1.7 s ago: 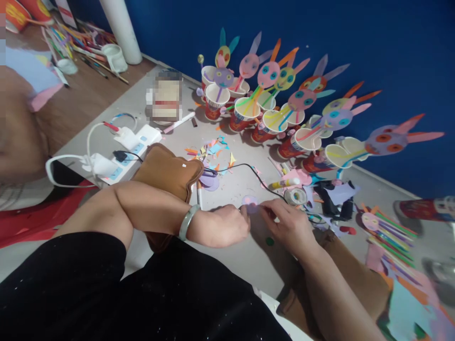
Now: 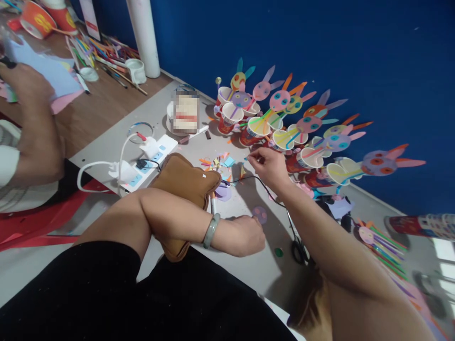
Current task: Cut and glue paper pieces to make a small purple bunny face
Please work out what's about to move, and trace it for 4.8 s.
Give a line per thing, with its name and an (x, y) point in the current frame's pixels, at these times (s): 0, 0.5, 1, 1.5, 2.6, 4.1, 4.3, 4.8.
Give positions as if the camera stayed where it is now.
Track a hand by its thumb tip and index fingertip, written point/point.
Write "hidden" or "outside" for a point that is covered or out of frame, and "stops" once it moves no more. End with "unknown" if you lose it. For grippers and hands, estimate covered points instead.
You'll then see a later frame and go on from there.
black-handled scissors: (297, 244) (297, 244) (297, 244) (297, 244) (295, 238) (413, 264) (383, 246) (319, 222)
small turquoise paper strip: (247, 158) (275, 195) (293, 199) (288, 193) (289, 197) (287, 203) (289, 204) (287, 221)
left hand: (250, 234)/(254, 236) (262, 245)/(259, 232) (291, 212)/(287, 211) (285, 197)/(280, 204) (287, 204)/(282, 207) (295, 214)/(282, 214) (294, 217)/(280, 217) (274, 223)/(270, 223)
right hand: (249, 157)/(248, 160) (280, 190)/(284, 198) (303, 196)/(301, 206) (303, 196)/(299, 207) (305, 245)/(304, 244) (388, 268)/(344, 254) (381, 257)/(353, 250) (297, 231)/(304, 226)

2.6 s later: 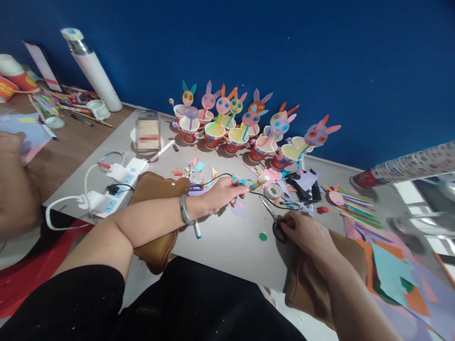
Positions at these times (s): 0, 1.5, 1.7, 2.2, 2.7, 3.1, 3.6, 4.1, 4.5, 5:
black-handled scissors: (276, 220) (347, 209) (318, 202) (276, 197) (272, 200) (268, 203) (280, 194) (276, 198) (275, 199) (279, 194)
small turquoise paper strip: (245, 183) (243, 188) (244, 189) (249, 205) (249, 206) (249, 208) (257, 197) (251, 199) (252, 197) (258, 199)
left hand: (248, 189)/(244, 193) (254, 196)/(246, 200) (254, 199)/(245, 202) (244, 210)/(242, 210) (245, 211)/(241, 212) (245, 213)/(242, 212) (253, 207)/(253, 206) (263, 207)/(250, 207) (261, 203)/(246, 206) (252, 197)/(246, 198)
right hand: (284, 223)/(284, 222) (328, 218)/(304, 218) (312, 210)/(304, 213) (258, 210)/(267, 204) (255, 209)/(264, 207) (251, 212)/(265, 210) (259, 195)/(271, 203) (253, 202)/(263, 205) (251, 202)/(262, 205) (256, 200)/(265, 200)

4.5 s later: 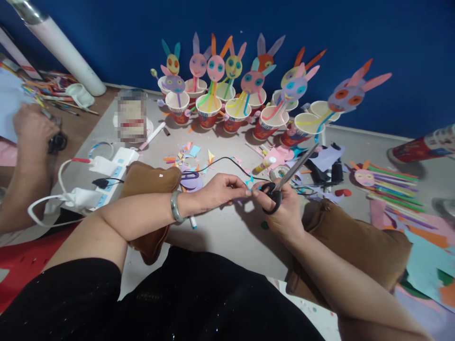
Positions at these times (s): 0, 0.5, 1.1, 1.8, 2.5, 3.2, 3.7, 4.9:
black-handled scissors: (279, 186) (284, 180) (284, 182) (280, 184) (284, 185) (282, 195) (280, 194) (278, 195)
small turquoise paper strip: (250, 185) (258, 187) (253, 188) (247, 185) (242, 173) stops
left hand: (260, 192)/(244, 195) (250, 185)/(244, 186) (254, 202)/(255, 201) (250, 191)/(241, 197) (247, 180)/(237, 184) (245, 181)/(235, 183) (245, 182)/(234, 185) (251, 187)/(237, 188)
right hand: (250, 190)/(263, 193) (255, 189)/(267, 188) (253, 190)/(266, 190) (249, 190)/(260, 192) (267, 198)/(288, 190) (276, 208)/(294, 202) (277, 206)/(292, 201) (275, 212)/(293, 203)

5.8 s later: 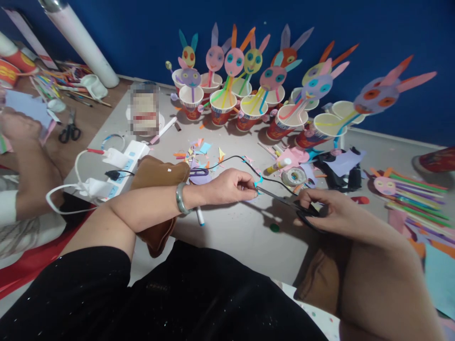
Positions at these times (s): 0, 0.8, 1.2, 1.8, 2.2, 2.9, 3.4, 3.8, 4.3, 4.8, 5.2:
black-handled scissors: (293, 205) (292, 204) (295, 194) (283, 196) (277, 196) (265, 188) stops
small turquoise paper strip: (257, 183) (257, 183) (258, 187) (258, 184) (256, 183) (260, 195) stops
left hand: (257, 195)/(248, 195) (256, 195)/(246, 194) (259, 190)/(253, 191) (257, 184)/(251, 188) (259, 186)/(249, 189) (261, 195)/(254, 199) (260, 197)/(257, 199) (261, 198)/(256, 199) (260, 195)/(254, 196) stops
right hand: (293, 216)/(308, 211) (290, 214)/(306, 211) (287, 207)/(305, 204) (284, 203)/(295, 204) (280, 203)/(291, 203) (259, 198)/(261, 196) (260, 194)/(265, 198) (258, 195)/(264, 199) (262, 189)/(266, 198) (260, 191)/(265, 199) (258, 196)/(262, 197)

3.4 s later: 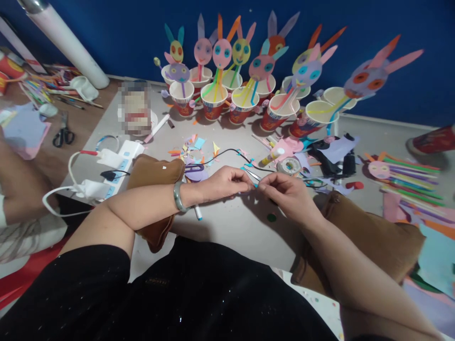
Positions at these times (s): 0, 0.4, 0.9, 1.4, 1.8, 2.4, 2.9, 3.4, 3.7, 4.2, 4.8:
small turquoise paper strip: (256, 186) (254, 186) (254, 185) (255, 185) (253, 185) (246, 190) (242, 191) stops
left hand: (254, 188)/(251, 190) (256, 189)/(251, 190) (254, 186)/(249, 188) (253, 185)/(247, 188) (253, 187)/(247, 189) (240, 176)/(245, 168) (240, 183)/(245, 184) (227, 202)/(230, 206) (227, 202)/(233, 204) (230, 202)/(236, 204) (231, 199)/(233, 201)
right hand: (254, 185)/(260, 189) (252, 186)/(259, 190) (256, 180)/(261, 189) (254, 182)/(260, 190) (252, 187)/(257, 188) (247, 188)/(252, 193) (244, 191)/(251, 198) (245, 192)/(250, 199) (247, 192)/(250, 195) (254, 201)/(247, 199) (255, 202)/(245, 194)

